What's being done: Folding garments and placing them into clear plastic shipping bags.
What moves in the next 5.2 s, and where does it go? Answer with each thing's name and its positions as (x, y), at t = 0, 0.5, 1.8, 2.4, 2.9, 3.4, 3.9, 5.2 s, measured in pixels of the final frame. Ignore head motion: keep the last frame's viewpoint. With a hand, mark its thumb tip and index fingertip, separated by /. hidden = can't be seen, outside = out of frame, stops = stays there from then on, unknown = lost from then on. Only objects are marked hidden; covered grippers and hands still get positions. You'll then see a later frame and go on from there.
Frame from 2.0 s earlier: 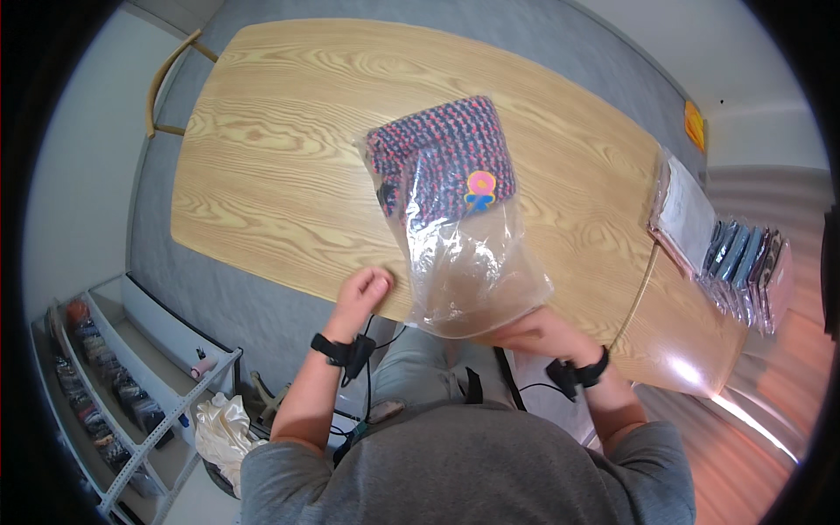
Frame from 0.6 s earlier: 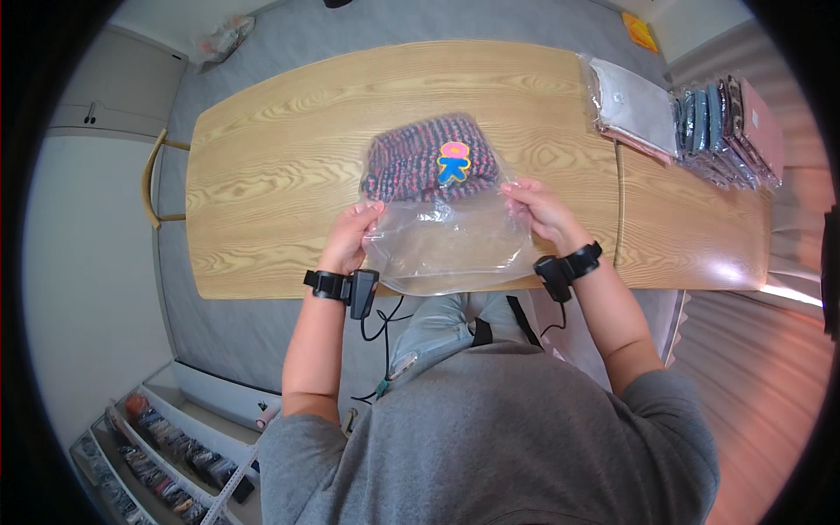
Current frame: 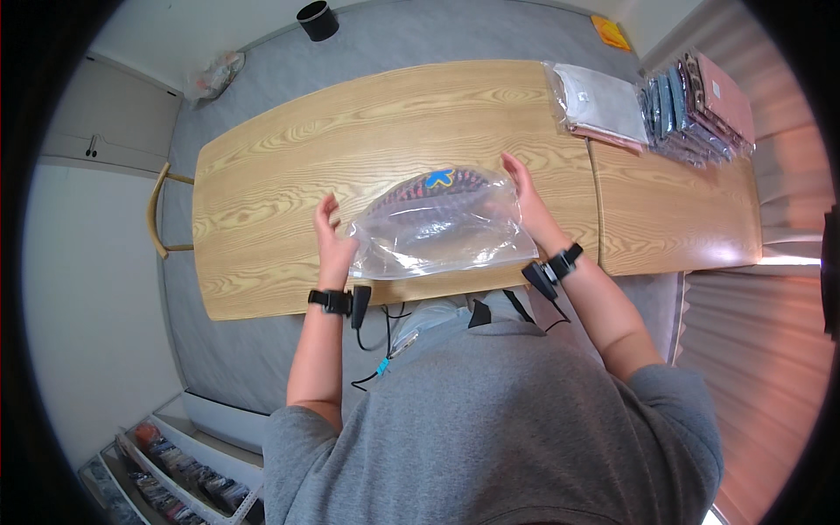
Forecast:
pink and blue knit sweater in a clear plastic bag: (436, 213) (435, 195) (479, 130) (484, 149) (495, 153) (479, 157) (479, 126) (483, 194)
left hand: (357, 228)/(339, 200) (343, 155)/(364, 171) (380, 108)/(402, 108) (443, 121)/(453, 124) (429, 97)/(450, 102) (368, 96)/(393, 112) (393, 138)/(416, 151) (423, 194)/(428, 205)
right hand: (490, 192)/(500, 158) (505, 128)/(497, 148) (579, 125)/(559, 127) (546, 140)/(528, 138) (570, 123)/(553, 123) (583, 124)/(561, 134) (569, 148)/(547, 158) (547, 199)/(535, 230)

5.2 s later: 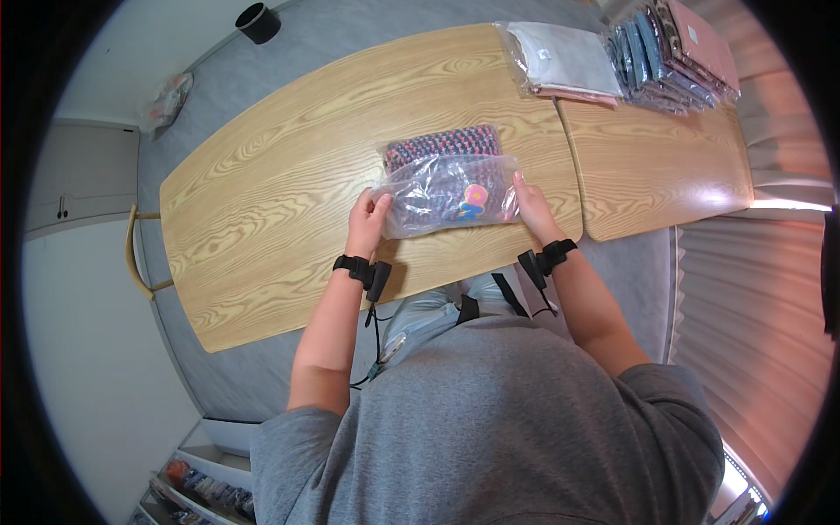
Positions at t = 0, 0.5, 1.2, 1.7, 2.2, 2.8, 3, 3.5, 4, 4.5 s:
left hand: (381, 190)/(389, 200) (376, 211)/(386, 217) (374, 206)/(386, 224) (386, 197)/(377, 189) (365, 186)/(379, 192) (368, 181)/(379, 192) (355, 185)/(362, 187) (431, 185)/(423, 151) (434, 198)/(428, 164) (430, 188)/(422, 155)
right hand: (517, 171)/(508, 205) (514, 176)/(501, 205) (437, 213)/(433, 187) (428, 189)/(421, 167) (495, 172)/(497, 177) (436, 189)/(434, 162) (427, 179)/(421, 156) (439, 184)/(430, 156) stops

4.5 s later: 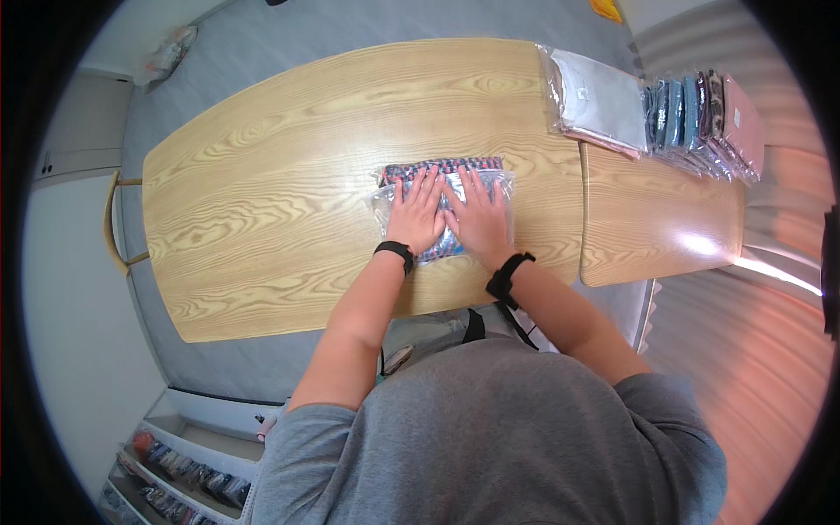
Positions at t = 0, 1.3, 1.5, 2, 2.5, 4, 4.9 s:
pink and blue knit sweater in a clear plastic bag: (444, 207) (443, 201) (444, 202) (444, 202) (444, 200) (453, 207) (451, 227)
right hand: (449, 214)/(449, 185) (451, 214)/(446, 184) (451, 211)/(448, 182) (452, 223)/(449, 196) (451, 220)/(449, 193) (489, 229)/(497, 188) (460, 253)/(470, 221)

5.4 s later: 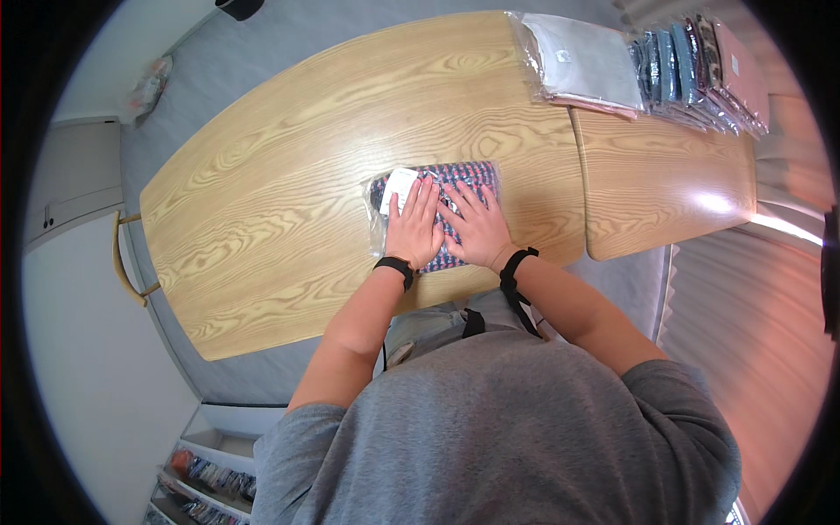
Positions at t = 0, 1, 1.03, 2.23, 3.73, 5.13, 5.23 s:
pink and blue knit sweater in a clear plastic bag: (434, 215) (432, 217) (434, 216) (439, 227) (431, 226) (620, 142) (618, 111)
left hand: (436, 224)/(433, 186) (433, 220)/(426, 181) (423, 219)/(413, 182) (416, 241)/(411, 216) (381, 237)/(360, 219) (584, 158)/(557, 132) (583, 125)/(555, 102)
right hand: (448, 234)/(439, 203) (445, 232)/(439, 198) (452, 231)/(452, 194) (477, 237)/(492, 210) (475, 232)/(497, 202) (646, 161)/(635, 139) (645, 132)/(637, 113)

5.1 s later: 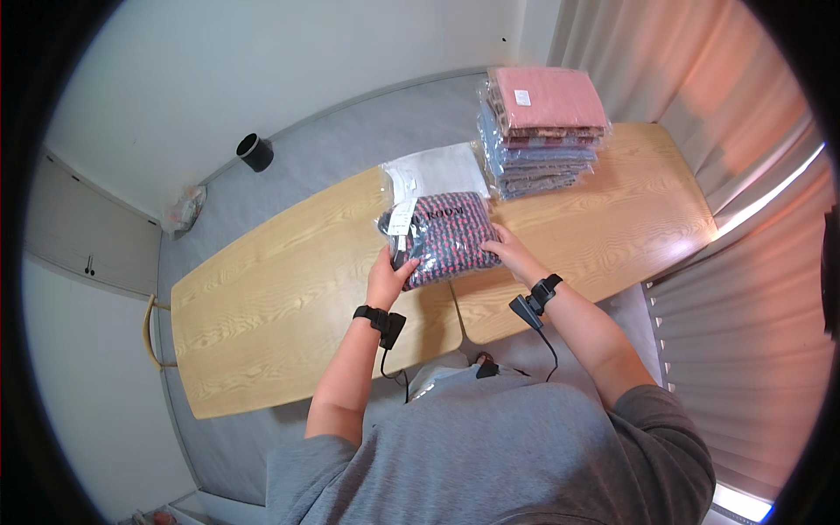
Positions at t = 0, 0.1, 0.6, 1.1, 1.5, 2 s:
pink and blue knit sweater in a clear plastic bag: (441, 238) (439, 212) (442, 177) (476, 168) stops
left hand: (416, 261)/(398, 248) (413, 236)/(396, 225) (423, 209)/(405, 195) (403, 208)/(378, 200) (505, 142)/(483, 120) (538, 112)/(521, 102)
right hand: (482, 243)/(478, 228) (477, 218)/(479, 204) (504, 227)/(511, 207) (605, 194)/(601, 194) (588, 173)/(581, 175) (556, 148)/(547, 159)

